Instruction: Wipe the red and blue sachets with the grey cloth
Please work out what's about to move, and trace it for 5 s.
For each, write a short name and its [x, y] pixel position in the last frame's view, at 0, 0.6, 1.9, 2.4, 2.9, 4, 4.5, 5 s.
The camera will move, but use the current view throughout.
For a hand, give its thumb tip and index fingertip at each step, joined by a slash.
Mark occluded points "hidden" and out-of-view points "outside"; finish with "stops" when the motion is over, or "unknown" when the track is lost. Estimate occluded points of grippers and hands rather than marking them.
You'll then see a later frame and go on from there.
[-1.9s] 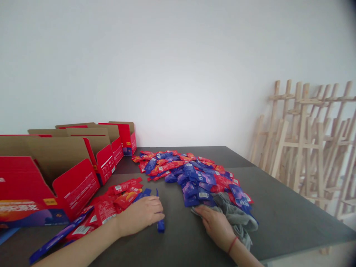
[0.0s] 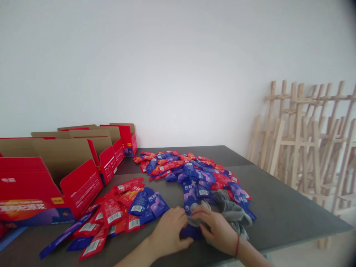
blue sachet: [191, 229] [192, 225] [193, 223] [191, 220] [193, 225] [199, 232] [194, 222] [194, 237]
left hand: [189, 242]/[187, 231] [191, 242]/[187, 199] [193, 248]/[190, 201] [191, 251]/[188, 200] [192, 250]/[189, 199] [196, 238]/[204, 232] [198, 236]/[199, 238] [196, 260]/[190, 204]
right hand: [203, 226]/[191, 221] [202, 226]/[185, 214] [201, 213]/[188, 203] [203, 248]/[189, 244] [202, 218]/[187, 208] [213, 224]/[200, 218] [214, 224]/[199, 215] [202, 237]/[183, 229]

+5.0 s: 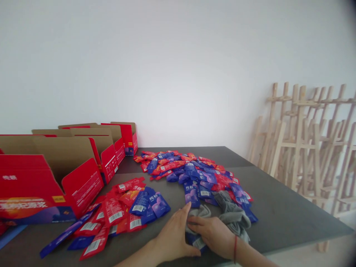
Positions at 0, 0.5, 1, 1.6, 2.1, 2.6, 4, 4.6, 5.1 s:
blue sachet: [196, 238] [193, 228] [197, 240] [197, 236] [185, 224] [143, 210] [148, 207] stops
blue sachet: [191, 194] [191, 194] [191, 194] [191, 194] [191, 194] [191, 194] [196, 224] [196, 220] [199, 229]
left hand: [197, 261]/[191, 205] [199, 265]/[192, 204] [200, 266]/[192, 205] [198, 265]/[199, 213] [178, 214]/[181, 214] [133, 199]/[135, 206] [200, 247]/[195, 206] [204, 253]/[196, 203] [202, 250]/[193, 202]
right hand: [203, 238]/[184, 230] [213, 253]/[195, 256] [205, 237]/[187, 233] [211, 226]/[194, 214] [211, 224]/[196, 213] [211, 225]/[196, 214] [209, 234]/[192, 229] [210, 242]/[197, 245] [205, 226]/[189, 221]

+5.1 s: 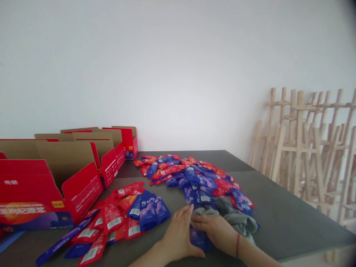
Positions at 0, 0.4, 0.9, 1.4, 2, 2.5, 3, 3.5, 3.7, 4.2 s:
blue sachet: [200, 237] [199, 237] [196, 222] [199, 231] [204, 221] [193, 224] [195, 227] stops
left hand: [203, 259]/[194, 207] [205, 260]/[195, 207] [203, 260]/[194, 206] [205, 253]/[201, 215] [207, 240]/[202, 243] [198, 257]/[195, 211] [196, 255]/[191, 204] [195, 257]/[192, 204] [194, 256]/[192, 204] [196, 253]/[192, 204]
right hand: [205, 233]/[189, 228] [211, 234]/[193, 226] [204, 252]/[192, 251] [217, 226]/[201, 215] [217, 227]/[202, 216] [214, 243]/[196, 235] [207, 228]/[191, 217] [202, 220]/[187, 210] [200, 229]/[186, 220] [204, 228]/[188, 215]

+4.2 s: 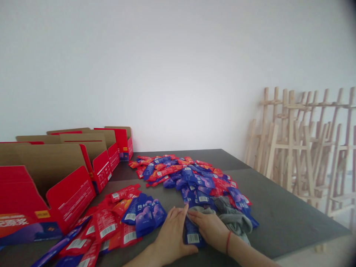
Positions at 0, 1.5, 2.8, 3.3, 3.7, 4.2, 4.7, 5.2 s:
grey cloth: [231, 218] [236, 218] [236, 218] [245, 221] [238, 221] [235, 225] [235, 228] [236, 223]
blue sachet: [193, 230] [134, 210] [123, 212] stops
blue sachet: hidden [189, 197] [188, 230] [199, 222] [196, 231] [196, 237] [198, 237] [200, 240]
left hand: [195, 256]/[190, 206] [132, 220]/[139, 209] [174, 240]/[192, 222] [197, 232]/[189, 214] [196, 257]/[192, 225] [196, 259]/[192, 246] [198, 258]/[194, 248] [196, 258]/[192, 249]
right hand: [202, 230]/[186, 217] [211, 228]/[197, 220] [210, 223]/[198, 213] [217, 211]/[206, 202] [209, 228]/[196, 218] [203, 246]/[189, 238] [209, 255]/[191, 246] [205, 237]/[191, 227]

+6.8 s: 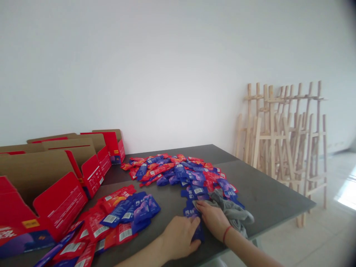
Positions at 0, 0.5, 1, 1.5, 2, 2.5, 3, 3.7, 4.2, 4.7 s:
grey cloth: [231, 212] [231, 211] [226, 216] [228, 216] [225, 212] [221, 212] [218, 216] [224, 210] [212, 209] [202, 210]
blue sachet: [117, 213] [117, 213] [117, 213] [117, 213] [117, 213] [117, 213] [117, 213] [117, 213] [117, 213] [123, 206]
blue sachet: [194, 223] [189, 214] [194, 244] [189, 231] [184, 217] [185, 221] [183, 214] [187, 219] [180, 204] [132, 206]
left hand: [201, 245]/[200, 224] [183, 228]/[183, 202] [197, 245]/[188, 200] [196, 255]/[183, 216] [183, 241]/[180, 198] [183, 242]/[183, 198] [182, 244]/[183, 199] [181, 242]/[183, 201] [181, 232]/[187, 204] [116, 206]/[129, 196]
right hand: [206, 216]/[194, 207] [204, 215]/[192, 207] [201, 242]/[184, 237] [202, 223]/[190, 214] [195, 224]/[181, 217] [193, 220]/[185, 219] [193, 235]/[182, 236] [198, 217]/[187, 215] [212, 229]/[201, 206] [207, 224]/[197, 214]

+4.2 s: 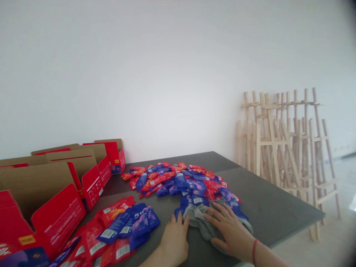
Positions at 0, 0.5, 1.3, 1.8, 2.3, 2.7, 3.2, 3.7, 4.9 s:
grey cloth: [214, 221] [205, 222] [219, 218] [218, 211] [213, 222] [209, 225] [212, 219] [210, 227] [219, 217]
blue sachet: [114, 228] [122, 218] [109, 227] stops
blue sachet: [181, 216] [131, 218] [128, 224] stops
blue sachet: [187, 200] [187, 200] [188, 201] [195, 227] [186, 239] [184, 242] [187, 244] [185, 239] [188, 231]
left hand: [182, 247]/[189, 216] [115, 219]/[128, 208] [195, 214]/[193, 202] [180, 226]/[188, 224] [185, 250]/[182, 205] [188, 263]/[181, 206] outside/[183, 208] outside/[185, 212] [189, 234]/[190, 237]
right hand: [215, 244]/[202, 218] [210, 238]/[199, 227] [208, 238]/[202, 228] [212, 208]/[212, 205] [195, 240]/[188, 231] [193, 252]/[187, 242] [187, 231]/[183, 226] [202, 251]/[188, 244] [203, 222]/[196, 215]

